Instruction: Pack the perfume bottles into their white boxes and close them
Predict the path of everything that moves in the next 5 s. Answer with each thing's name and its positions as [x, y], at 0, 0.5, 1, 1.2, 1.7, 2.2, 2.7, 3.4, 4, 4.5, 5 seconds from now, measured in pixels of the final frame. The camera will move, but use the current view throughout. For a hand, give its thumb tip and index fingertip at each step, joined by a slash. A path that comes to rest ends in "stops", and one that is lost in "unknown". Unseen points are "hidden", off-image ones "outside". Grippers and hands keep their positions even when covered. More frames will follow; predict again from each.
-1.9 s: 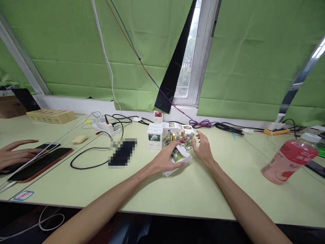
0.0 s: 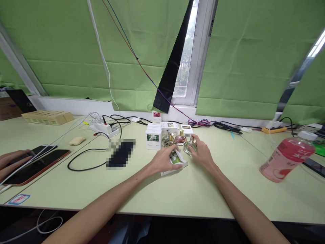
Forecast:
round glass perfume bottle with silver cap: [190, 146] [190, 147] [186, 150] [185, 150] [184, 150] stops
right hand: [190, 146]/[190, 135] [190, 143]/[194, 137] [186, 145]/[191, 141] [185, 145]/[190, 143] [183, 146]/[190, 144] [182, 147]/[188, 145] [187, 140]/[188, 146] stops

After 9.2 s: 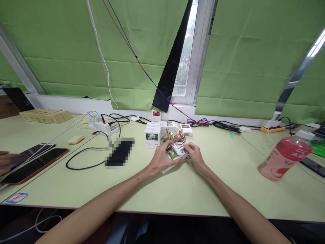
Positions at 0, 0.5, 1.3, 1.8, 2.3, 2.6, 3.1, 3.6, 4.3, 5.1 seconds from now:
right hand: [182, 143]/[187, 150] [182, 144]/[186, 151] [181, 145]/[183, 151] [180, 146]/[182, 152] [180, 146]/[181, 152] [180, 145]/[182, 153] [180, 145]/[182, 153] [181, 143]/[178, 151] [181, 143]/[177, 153] [186, 138]/[180, 145]

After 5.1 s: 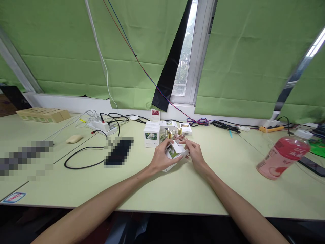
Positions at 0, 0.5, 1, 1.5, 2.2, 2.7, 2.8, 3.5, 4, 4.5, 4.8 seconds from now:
left hand: [182, 156]/[175, 144] [183, 157]/[174, 143] [185, 158]/[171, 144] [183, 158]/[173, 142] [183, 157]/[178, 138] [183, 157]/[178, 137] [183, 157]/[178, 138] [183, 158]/[179, 140] stops
right hand: [185, 138]/[179, 144] [187, 137]/[185, 140] [186, 139]/[185, 137] [185, 140]/[183, 138] [181, 142]/[181, 139] [179, 144]/[180, 139] stops

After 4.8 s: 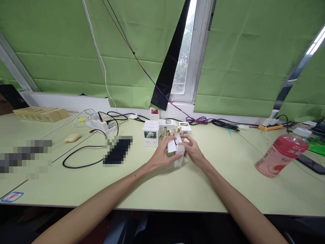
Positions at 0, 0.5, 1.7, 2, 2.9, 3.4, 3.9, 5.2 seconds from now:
left hand: [182, 154]/[178, 139] [180, 149]/[177, 139] [175, 146]/[172, 133] [176, 146]/[177, 135] [172, 141]/[178, 138] [169, 141]/[176, 139] [173, 141]/[177, 140] [175, 142]/[177, 140]
right hand: [178, 143]/[179, 139] [180, 140]/[178, 136] [183, 138]/[184, 141] [183, 139]/[184, 139] [184, 141]/[180, 137] [184, 141]/[182, 138] [184, 141]/[182, 139] [184, 137]/[181, 138]

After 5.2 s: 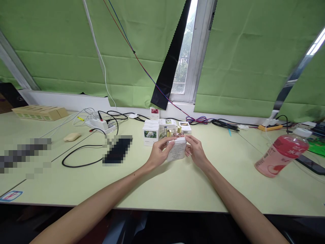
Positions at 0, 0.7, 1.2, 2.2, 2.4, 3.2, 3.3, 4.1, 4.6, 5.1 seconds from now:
white perfume box with green picture: [176, 149] [176, 149] [176, 149] [176, 149] [176, 149] [176, 149] [176, 149] [176, 151] [177, 151] [166, 146]
left hand: [175, 142]/[177, 140] [175, 141]/[177, 140] [174, 140]/[177, 140] [174, 139]/[177, 138] [174, 140]/[177, 139] [174, 141]/[178, 139] [174, 141]/[179, 139] [180, 152]/[183, 144] [182, 156]/[183, 141] [174, 145]/[169, 136]
right hand: [184, 137]/[181, 138] [185, 136]/[180, 137] [183, 137]/[181, 138] [183, 138]/[181, 138] [183, 138]/[181, 138] [182, 140]/[181, 138] [182, 140]/[181, 138] [183, 138]/[180, 137] [181, 139]/[178, 138] [177, 142]/[174, 141]

